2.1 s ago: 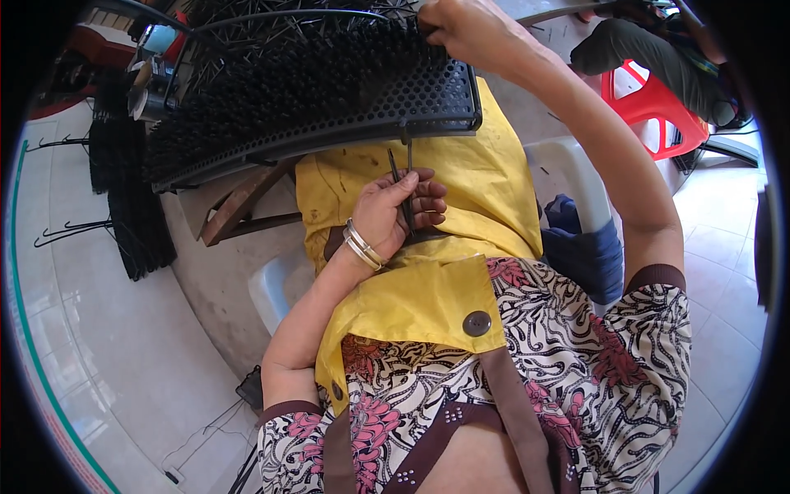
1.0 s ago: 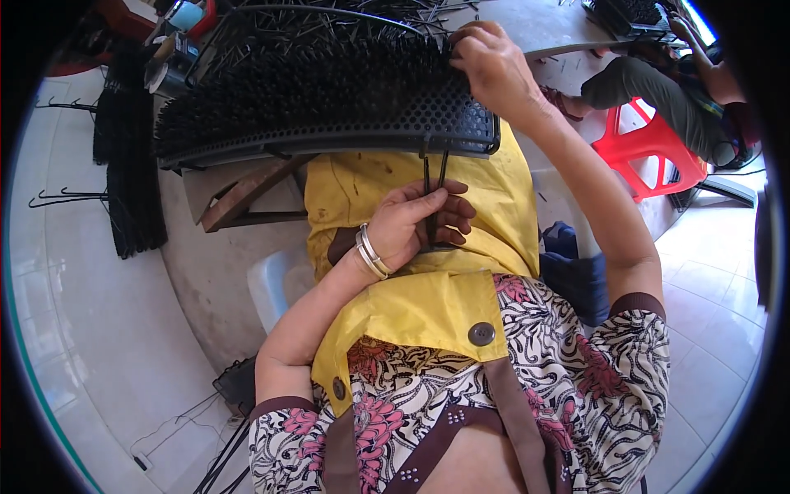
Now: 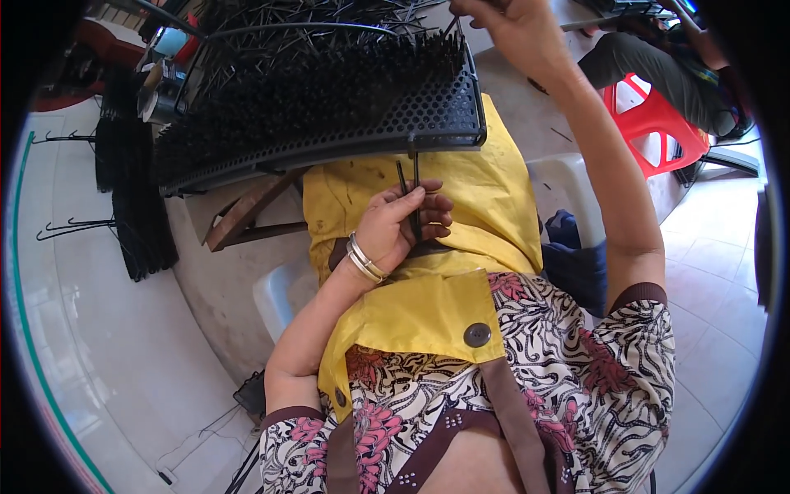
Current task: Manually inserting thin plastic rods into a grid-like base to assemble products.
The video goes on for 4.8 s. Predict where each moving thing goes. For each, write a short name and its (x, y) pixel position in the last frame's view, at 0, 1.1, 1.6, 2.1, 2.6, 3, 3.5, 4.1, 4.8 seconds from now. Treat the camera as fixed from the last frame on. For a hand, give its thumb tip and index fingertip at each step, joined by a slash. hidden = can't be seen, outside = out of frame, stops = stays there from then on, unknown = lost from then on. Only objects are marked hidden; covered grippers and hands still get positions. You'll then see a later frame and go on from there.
thin black plastic rod: (449, 28) (485, 57) (468, 61) (470, 56) (453, 61) (455, 64) (450, 53) (442, 50) (450, 52)
thin black plastic rod: (416, 194) (431, 195) stops
thin black plastic rod: (407, 204) (423, 204) stops
left hand: (418, 190)/(436, 185) (436, 203)/(451, 185) (436, 206)/(452, 187) (439, 205)/(455, 193) (439, 203)/(457, 190) (439, 205)/(456, 193) (437, 202)/(455, 190) stops
right hand: (462, 4)/(470, 8) (508, 31)/(513, 33) (476, 34)/(486, 30) (467, 43)/(473, 32) (447, 62)/(451, 49) (447, 62)/(452, 51) (445, 51)/(451, 43) (449, 45)/(457, 41) (457, 58)/(459, 41)

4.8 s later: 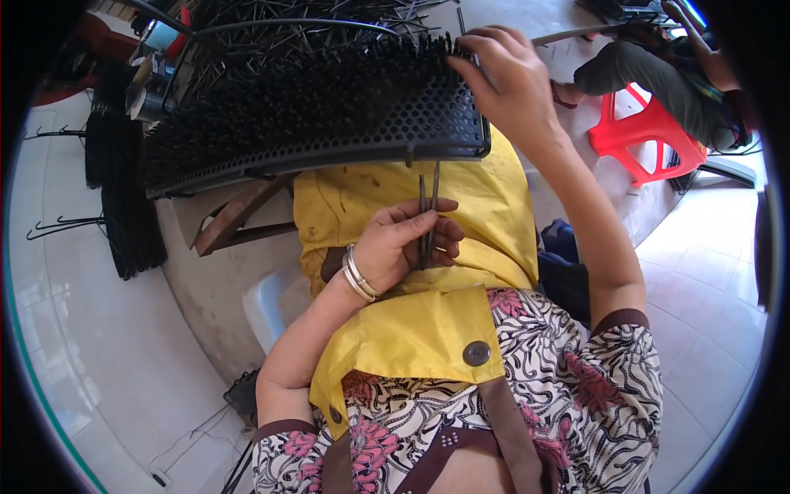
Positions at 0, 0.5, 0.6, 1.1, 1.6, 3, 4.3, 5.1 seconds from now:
thin black plastic rod: (433, 207) (454, 192) (458, 173) (451, 64) hidden hidden hidden hidden
thin black plastic rod: (422, 220) (442, 200) (438, 195) (427, 203) (432, 198) (446, 54) hidden hidden
left hand: (431, 213)/(451, 206) (448, 194)/(475, 193) (444, 186)/(472, 184) (430, 190)/(453, 192) (435, 191)/(458, 193) (433, 190)/(458, 198) (347, 5)/outside (343, 52)/(335, 7)
right hand: (461, 64)/(465, 46) (465, 146)/(459, 131) (476, 126)/(471, 111) (466, 57)/(470, 41) (453, 92)/(440, 76) (461, 35)/(472, 29) (502, 152)/(507, 145) (431, 50)/(436, 53)

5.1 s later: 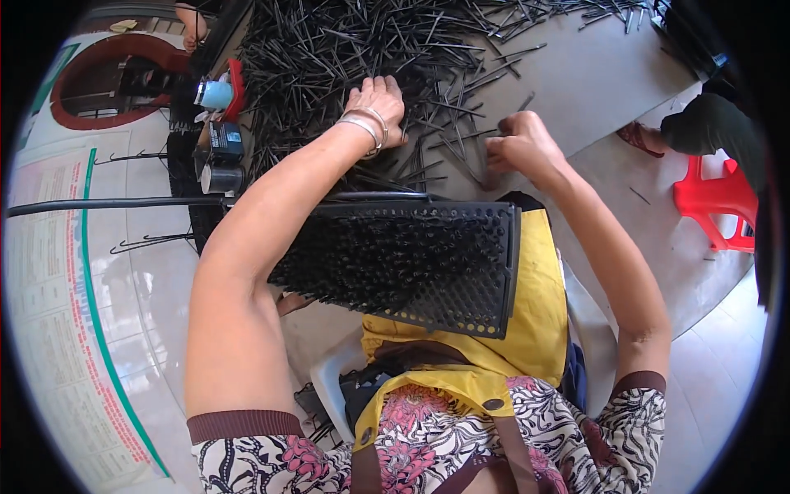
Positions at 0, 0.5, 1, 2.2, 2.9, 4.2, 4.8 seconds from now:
bundle of black plastic rods: hidden hidden hidden hidden (403, 104) (367, 47) (358, 43)
left hand: (399, 135)/(383, 77) (389, 92)/(359, 40) (388, 111)/(359, 76) (399, 121)/(393, 81) (409, 129)/(387, 101) (354, 15)/(366, 23) (374, 24)/(372, 27)
right hand: (492, 140)/(500, 135) (456, 113)/(453, 98) (477, 122)/(474, 110) (526, 111)/(525, 102) (527, 112)/(526, 103) (410, 86)/(400, 48) (409, 85)/(395, 55)

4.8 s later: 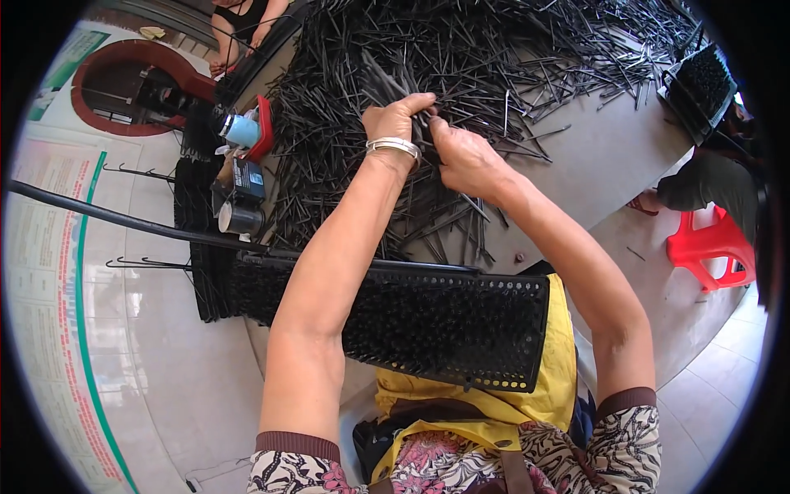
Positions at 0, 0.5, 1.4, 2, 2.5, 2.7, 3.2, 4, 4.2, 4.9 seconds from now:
bundle of black plastic rods: (407, 109) (387, 105) (412, 105) (409, 110) (420, 336) (417, 390) (419, 414) (423, 408) stops
thin black plastic rod: hidden hidden hidden hidden (486, 286) (456, 384) (485, 394) (476, 315) (474, 301) hidden
left hand: (426, 93)/(422, 95) (384, 78)/(383, 83) (408, 65)/(416, 74) (405, 71)/(401, 77) (451, 343)/(456, 306) (437, 400)/(435, 361) (437, 427)/(434, 392) (442, 426)/(439, 387) (444, 427)/(447, 387) (444, 429)/(447, 391)
right hand: (450, 157)/(440, 125) (477, 114)/(486, 88) (441, 114)/(434, 137) (476, 117)/(456, 145) (514, 296)/(496, 274) (471, 382)/(470, 361) (519, 385)/(523, 375) (482, 319)/(484, 307) (481, 310)/(489, 296) (536, 320)/(543, 306)

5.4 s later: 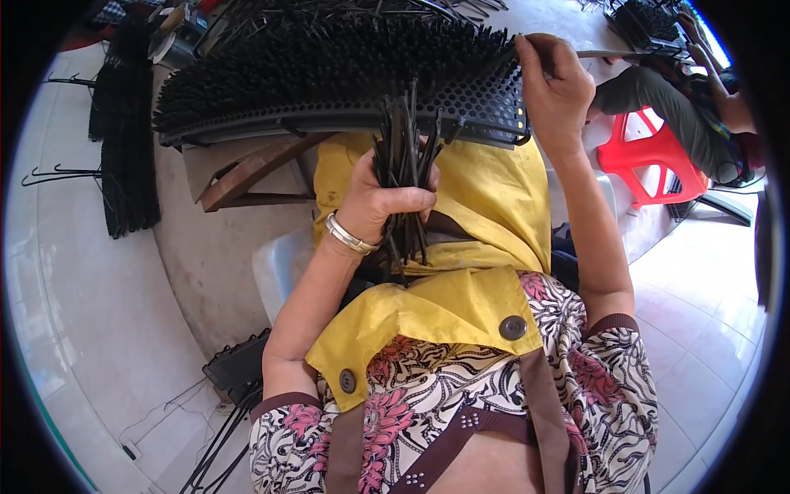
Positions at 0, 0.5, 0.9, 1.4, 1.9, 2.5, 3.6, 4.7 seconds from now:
thin black plastic rod: (509, 54) (469, 56) hidden hidden hidden hidden hidden hidden
thin black plastic rod: hidden hidden (441, 156) (494, 67) (478, 46) (457, 58) hidden hidden
right hand: (517, 39)/(525, 39) (469, 61)/(482, 51) (456, 125)/(453, 113) (528, 55)/(528, 48) (484, 44)/(486, 33) (464, 64)/(462, 55) (487, 44)/(501, 32) (510, 55)/(514, 47)

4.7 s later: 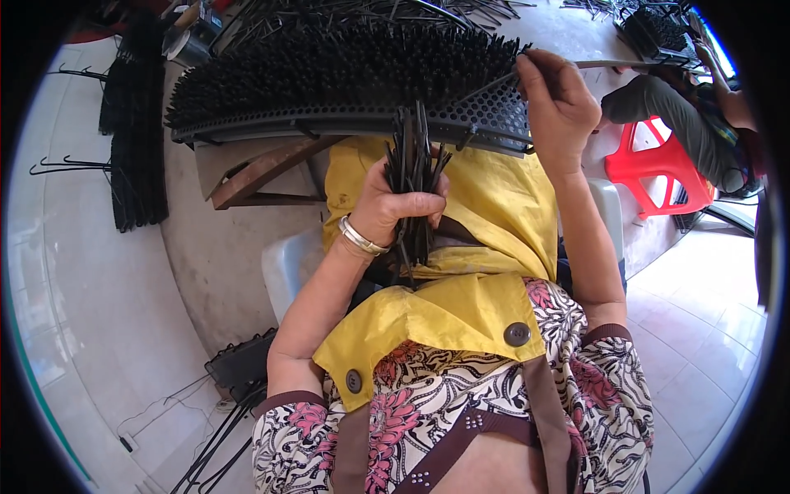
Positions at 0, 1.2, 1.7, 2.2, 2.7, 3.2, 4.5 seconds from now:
bundle of black plastic rods: (413, 189) (402, 182) (402, 187) (406, 188) (407, 195) (403, 184) (434, 169)
left hand: (440, 206)/(438, 155) (430, 204)/(428, 170) (422, 201)/(423, 162) (431, 211)/(425, 161) (429, 209)/(432, 172) (433, 197)/(426, 176) (456, 184)/(448, 164)
right hand: (520, 63)/(524, 55) (431, 135)/(420, 108) (450, 104)/(454, 97) (513, 105)/(517, 87) (515, 82)/(519, 67) (473, 80)/(475, 64) (472, 150)/(471, 152)

